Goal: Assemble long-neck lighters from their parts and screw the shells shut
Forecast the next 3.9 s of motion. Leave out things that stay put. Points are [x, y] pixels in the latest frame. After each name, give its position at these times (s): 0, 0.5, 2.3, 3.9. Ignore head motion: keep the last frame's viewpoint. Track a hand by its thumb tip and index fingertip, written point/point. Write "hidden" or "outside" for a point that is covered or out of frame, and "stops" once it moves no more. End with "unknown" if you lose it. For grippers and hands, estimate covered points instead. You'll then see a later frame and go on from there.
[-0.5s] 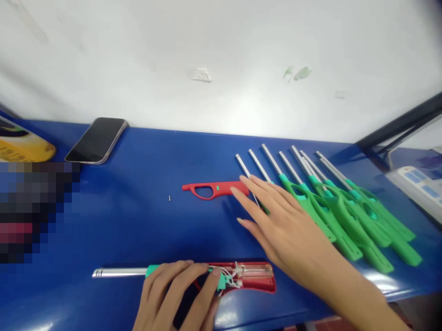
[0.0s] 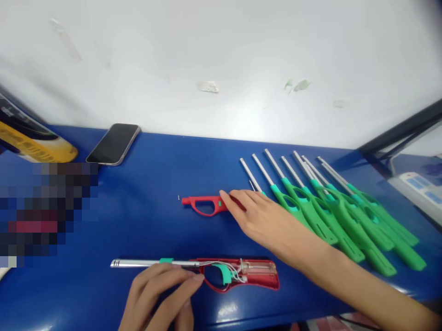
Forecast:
red long-neck lighter body: hidden [205, 266] [201, 266] [199, 285]
red lighter shell cover: [220, 204] [235, 281] [234, 273] [229, 286]
right hand: [251, 210]/[223, 193] [283, 298]/[251, 274] [267, 284]/[238, 263] [249, 297]/[236, 272]

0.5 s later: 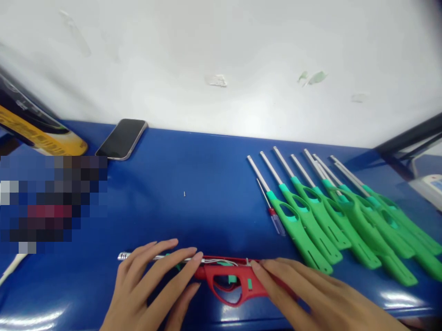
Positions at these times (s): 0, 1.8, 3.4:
red long-neck lighter body: [211, 264] [206, 263] [204, 282]
red lighter shell cover: [242, 280] [240, 272] [234, 285]
left hand: [178, 275]/[202, 260] [178, 263]/[191, 256] [156, 299]/[193, 270]
right hand: [292, 301]/[258, 274] [274, 285]/[244, 262] [256, 298]/[241, 272]

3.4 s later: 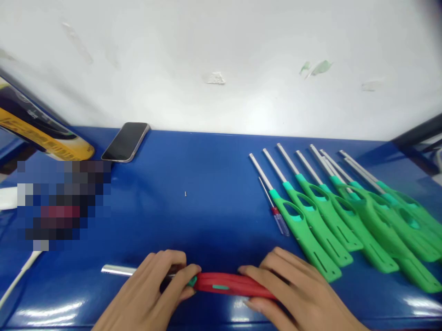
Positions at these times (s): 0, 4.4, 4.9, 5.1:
red long-neck lighter body: [204, 281] [205, 258] stops
red lighter shell cover: [233, 286] [225, 245] [222, 246] [243, 255]
small red and blue screwdriver: [275, 211] [316, 254] [317, 255] [313, 264]
left hand: [158, 296]/[194, 270] [266, 249]/[283, 237] [270, 257]/[280, 247] [270, 260]/[274, 249]
right hand: [255, 299]/[241, 272] [320, 270]/[319, 248] [323, 270]/[324, 238] [306, 271]/[305, 257]

